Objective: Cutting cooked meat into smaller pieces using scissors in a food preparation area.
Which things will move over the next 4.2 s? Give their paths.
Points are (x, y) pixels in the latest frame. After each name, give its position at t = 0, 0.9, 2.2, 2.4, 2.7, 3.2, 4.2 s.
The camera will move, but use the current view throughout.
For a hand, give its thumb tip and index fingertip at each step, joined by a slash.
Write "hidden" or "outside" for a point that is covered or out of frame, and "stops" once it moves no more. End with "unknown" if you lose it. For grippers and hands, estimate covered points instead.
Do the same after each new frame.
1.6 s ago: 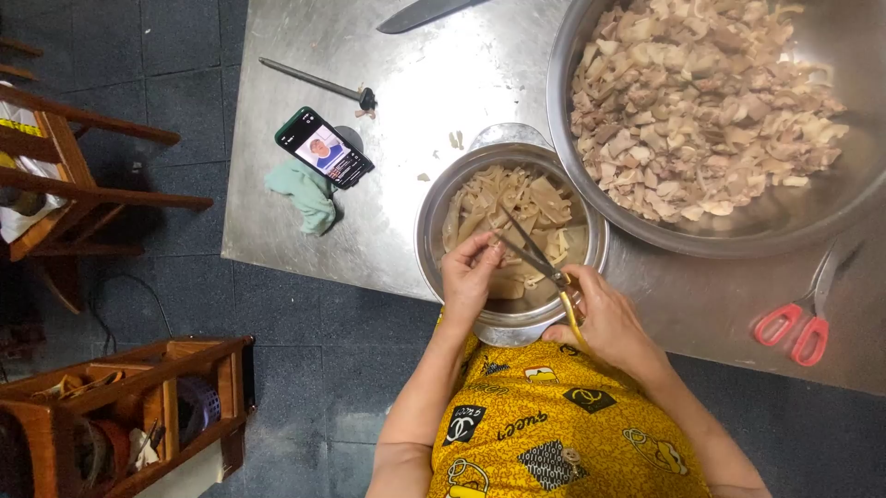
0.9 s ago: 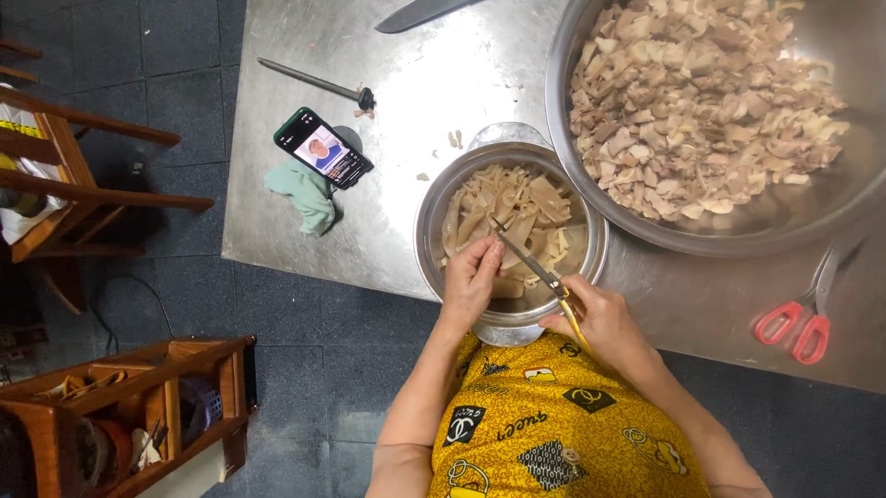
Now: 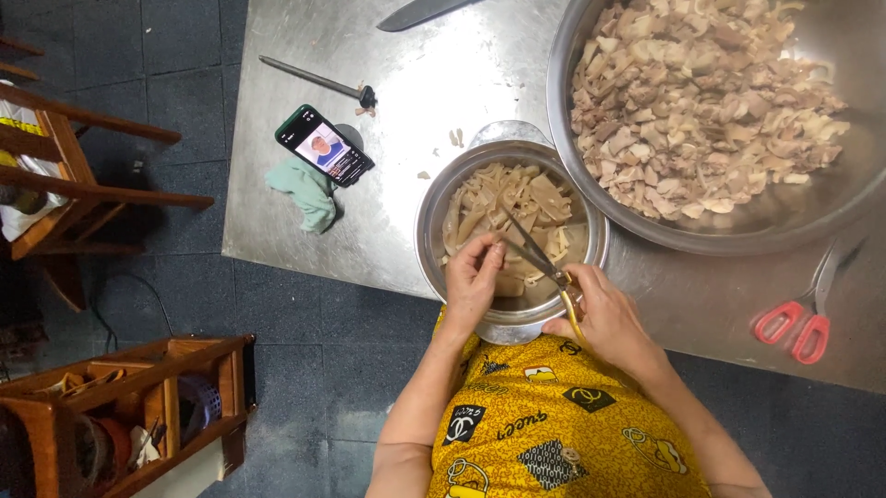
left hand: (500, 242)/(509, 243) (496, 243)/(502, 264) (507, 244)/(512, 243) (507, 251)/(512, 262) (500, 250)/(505, 266) (505, 244)/(510, 247) (515, 258)/(515, 261)
right hand: (537, 328)/(562, 274) (541, 319)/(557, 291) (536, 326)/(562, 273) (538, 320)/(561, 274) (539, 319)/(559, 285) (542, 314)/(560, 287) (537, 319)/(553, 287)

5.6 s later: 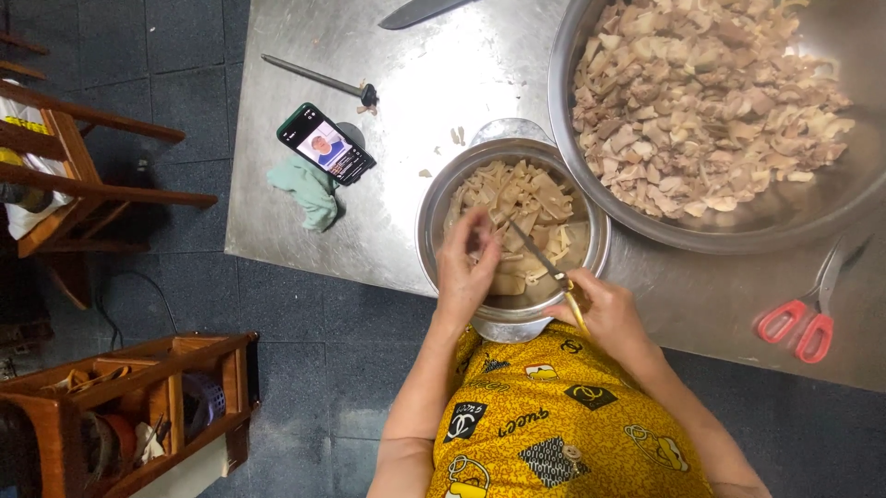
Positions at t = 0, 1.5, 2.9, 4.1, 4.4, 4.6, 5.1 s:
pale strip of cooked meat: (490, 230) (501, 246) (499, 238) (509, 254) (514, 257) (500, 243) (502, 242)
left hand: (502, 240)/(488, 210) (501, 254)/(501, 218) (499, 244)/(504, 269) (527, 260)/(518, 239) (527, 271)/(517, 256) (498, 256)/(505, 270) (505, 257)/(507, 273)
right hand: (549, 313)/(561, 287) (547, 344)/(567, 278) (547, 323)/(555, 294) (545, 330)/(568, 276) (551, 323)/(563, 285) (549, 325)/(560, 296) (544, 323)/(556, 290)

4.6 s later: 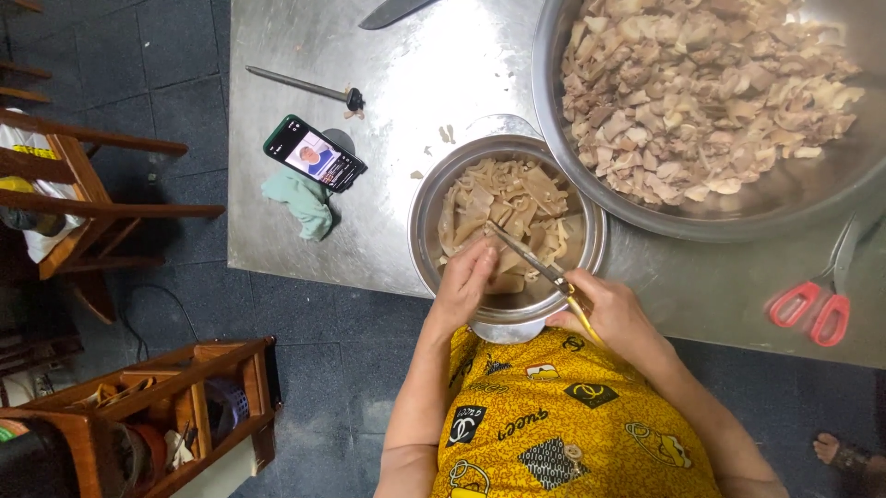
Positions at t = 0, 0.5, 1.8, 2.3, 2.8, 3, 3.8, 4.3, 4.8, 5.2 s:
pale strip of cooked meat: (494, 241) (496, 239) (497, 249) (492, 242) (505, 255) (505, 244) (497, 243) (508, 259) (491, 240) (494, 244)
left hand: (493, 254)/(501, 268) (500, 254)/(504, 271) (503, 249)/(504, 241) (502, 252)/(501, 266) (517, 260)/(519, 265) (506, 251)/(497, 227) (506, 243)/(504, 240) (525, 260)/(525, 264) (492, 241)/(494, 235) (500, 244)/(504, 245)
right hand: (550, 320)/(561, 290) (544, 320)/(555, 285) (538, 327)/(562, 265) (544, 321)/(555, 291) (541, 321)/(552, 292) (546, 316)/(556, 281) (545, 320)/(555, 281) (542, 320)/(556, 280) (539, 338)/(561, 277) (541, 326)/(560, 274)

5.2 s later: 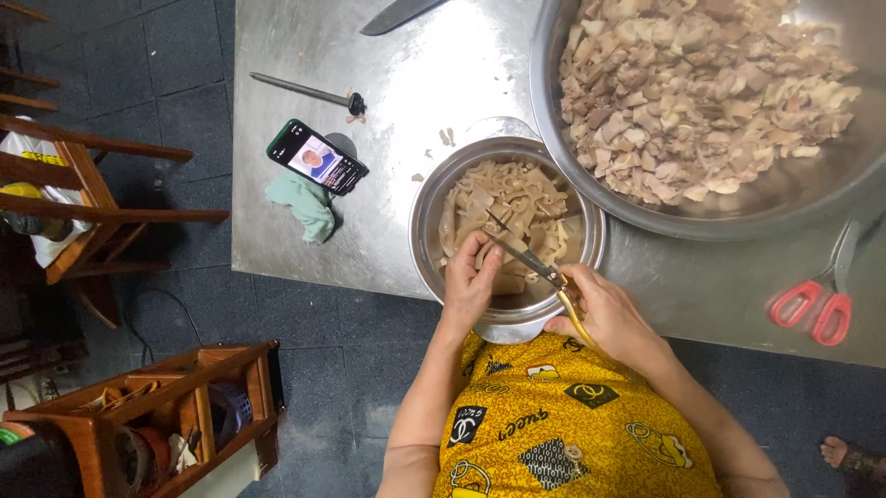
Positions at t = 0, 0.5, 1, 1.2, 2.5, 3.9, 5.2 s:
left hand: (500, 246)/(504, 246) (495, 239)/(499, 233) (495, 244)/(499, 240) (499, 245)/(502, 239) (488, 245)/(490, 234) (494, 242)/(491, 231) (490, 239)/(496, 221)

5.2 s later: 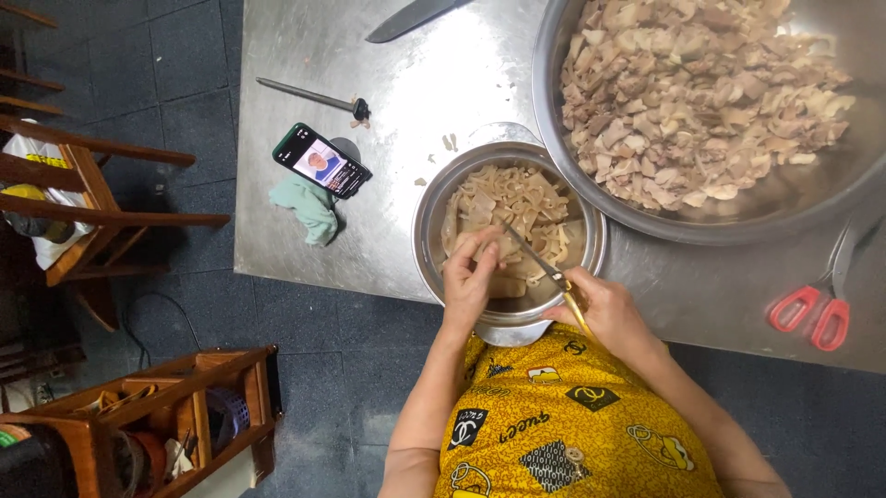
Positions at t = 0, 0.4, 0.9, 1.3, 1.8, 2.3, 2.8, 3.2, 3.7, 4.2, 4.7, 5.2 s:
pale strip of cooked meat: (493, 237) (491, 240) (489, 241) (500, 250) (488, 238) (492, 242) (509, 262) (485, 241) (493, 246) (513, 264) (490, 245) (486, 246)
left hand: (492, 242)/(498, 225) (500, 245)/(493, 231) (497, 243)/(488, 226) (510, 260)/(501, 243) (494, 242)/(486, 226) (500, 250)/(494, 237) (519, 264)/(512, 247) (487, 239)/(478, 227) (502, 249)/(495, 233) (523, 266)/(517, 250) (493, 243)/(487, 228) (492, 246)/(480, 248)
right hand: (547, 317)/(558, 290) (541, 324)/(562, 270) (541, 322)/(555, 294) (541, 318)/(556, 288) (541, 332)/(559, 279) (543, 319)/(556, 288) (541, 319)/(552, 285) (537, 333)/(558, 273) (540, 324)/(555, 282) (539, 324)/(554, 286) (547, 316)/(560, 277) (529, 324)/(558, 268)

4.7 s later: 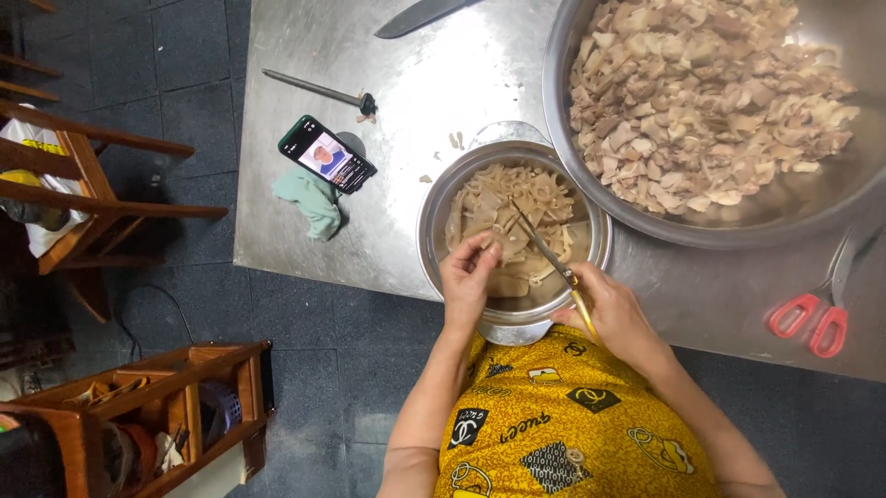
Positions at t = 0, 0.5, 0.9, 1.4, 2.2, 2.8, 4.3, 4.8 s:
left hand: (498, 242)/(493, 227) (496, 245)/(485, 246) (519, 248)/(507, 234) (509, 245)/(503, 238) (501, 244)/(497, 235) (502, 250)/(497, 231) (517, 254)/(491, 218) (501, 238)/(491, 223)
right hand: (550, 316)/(563, 278) (532, 324)/(562, 268) (539, 308)/(565, 261) (535, 321)/(557, 270) (536, 329)/(564, 273) (545, 315)/(562, 286) (539, 317)/(561, 277) (548, 319)/(566, 283)

